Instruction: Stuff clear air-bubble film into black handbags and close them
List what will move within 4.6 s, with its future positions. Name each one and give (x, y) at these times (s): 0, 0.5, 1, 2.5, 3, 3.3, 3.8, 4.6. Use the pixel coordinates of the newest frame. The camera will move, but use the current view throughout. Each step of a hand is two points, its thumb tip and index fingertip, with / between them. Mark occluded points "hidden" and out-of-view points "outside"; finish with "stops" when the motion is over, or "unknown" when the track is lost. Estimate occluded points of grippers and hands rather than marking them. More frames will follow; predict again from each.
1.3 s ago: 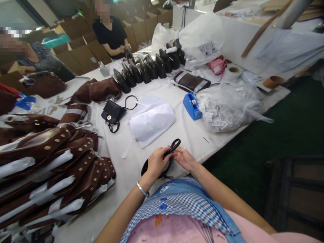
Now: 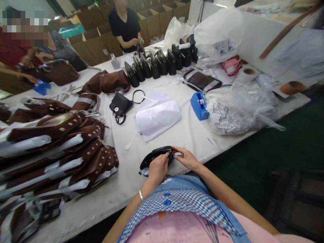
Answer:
black zippered handbag: (156, 158) (152, 163) (150, 164) (155, 171) (156, 172) (157, 175) (160, 174) (161, 174)
left hand: (168, 160)/(170, 154) (170, 163)/(168, 161) (171, 162)/(169, 161) (142, 167)/(146, 167) (157, 174)/(160, 170) (147, 180)/(148, 174) (159, 176)/(157, 171) (151, 173)/(155, 169)
right hand: (175, 157)/(171, 147) (173, 159)/(174, 153) (172, 160)/(171, 157) (159, 167)/(158, 161) (160, 175)/(156, 164) (165, 169)/(163, 163) (165, 169)/(163, 165) (168, 174)/(162, 167)

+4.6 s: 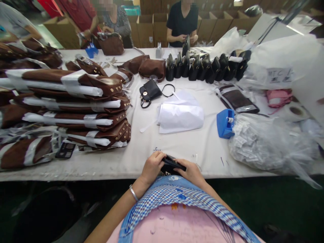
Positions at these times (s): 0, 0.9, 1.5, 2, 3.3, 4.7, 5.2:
black zippered handbag: (171, 166) (167, 164) (169, 163) (172, 164) (165, 161) (172, 154) (172, 148)
left hand: (162, 161)/(167, 159) (154, 159)/(158, 150) (164, 162)/(164, 162) (171, 162)/(169, 163) (155, 158)/(153, 149) (162, 146)/(162, 144) (162, 155)/(160, 155)
right hand: (176, 169)/(173, 161) (176, 165)/(173, 160) (174, 165)/(172, 159) (174, 165)/(171, 159) (173, 160)/(166, 156) (186, 147)/(184, 146) (183, 149)/(190, 136)

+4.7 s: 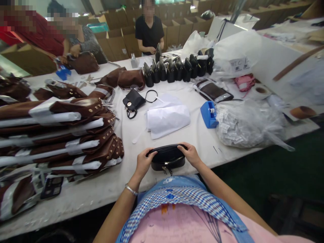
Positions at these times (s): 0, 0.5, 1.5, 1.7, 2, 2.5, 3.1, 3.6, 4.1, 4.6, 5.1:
black zippered handbag: (167, 157) (166, 151) (166, 158) (165, 160) (167, 161) (172, 159) (171, 158) (163, 156) (165, 156) (166, 156) (174, 149)
left hand: (156, 152)/(156, 150) (158, 160)/(157, 161) (158, 160)/(157, 158) (157, 161)/(157, 161) (155, 158)/(156, 158) (158, 158)/(158, 157) (158, 156)/(159, 158) (152, 154)/(151, 155) (153, 155)/(153, 154) (154, 153)/(154, 153) (163, 153)/(163, 151)
right hand: (178, 147)/(177, 146) (176, 149)/(180, 135) (169, 163)/(168, 150) (169, 166)/(166, 152) (171, 166)/(168, 153) (177, 162)/(175, 152) (171, 159)/(172, 146) (168, 159)/(165, 146) (170, 158)/(168, 147) (169, 157)/(166, 149) (187, 153)/(185, 145)

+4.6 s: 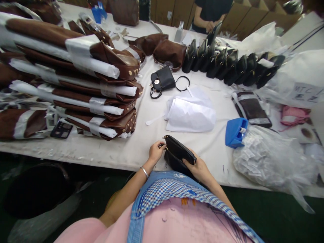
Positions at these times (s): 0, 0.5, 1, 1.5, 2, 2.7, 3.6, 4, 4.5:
black zippered handbag: (179, 155) (190, 153) (187, 154) (185, 160) (184, 162) (184, 161) hidden hidden (182, 129)
left hand: (166, 146)/(166, 145) (178, 151)/(178, 149) (180, 160)/(182, 159) (176, 163)/(178, 163) (174, 162)/(172, 160) (173, 162)/(170, 160) unknown
right hand: (185, 160)/(183, 149) (205, 165)/(209, 156) (183, 160)/(186, 158) (183, 166)/(183, 165) (182, 164)/(183, 166) (182, 167)/(181, 167) unknown

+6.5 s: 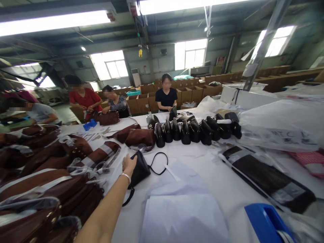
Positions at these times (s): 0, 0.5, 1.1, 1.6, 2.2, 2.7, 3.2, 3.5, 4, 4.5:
black flap handbag with gold clasp and long strap: (138, 169) (143, 171) (141, 160) outside outside hidden hidden hidden hidden hidden
left hand: (137, 155)/(130, 154) (136, 166)/(132, 169) (136, 158)/(135, 160) outside unknown

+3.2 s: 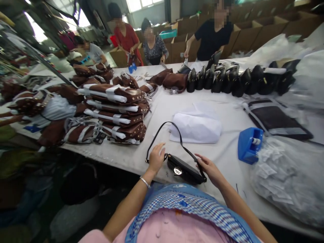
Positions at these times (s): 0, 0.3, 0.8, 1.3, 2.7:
left hand: (164, 150)/(165, 145) (148, 156)/(148, 153) (167, 158)/(170, 154) (184, 167)/(185, 167) (175, 161)/(183, 163)
right hand: (198, 158)/(195, 154) (196, 159)/(198, 151) (185, 170)/(181, 164) (182, 171)/(181, 161) (214, 174)/(213, 167)

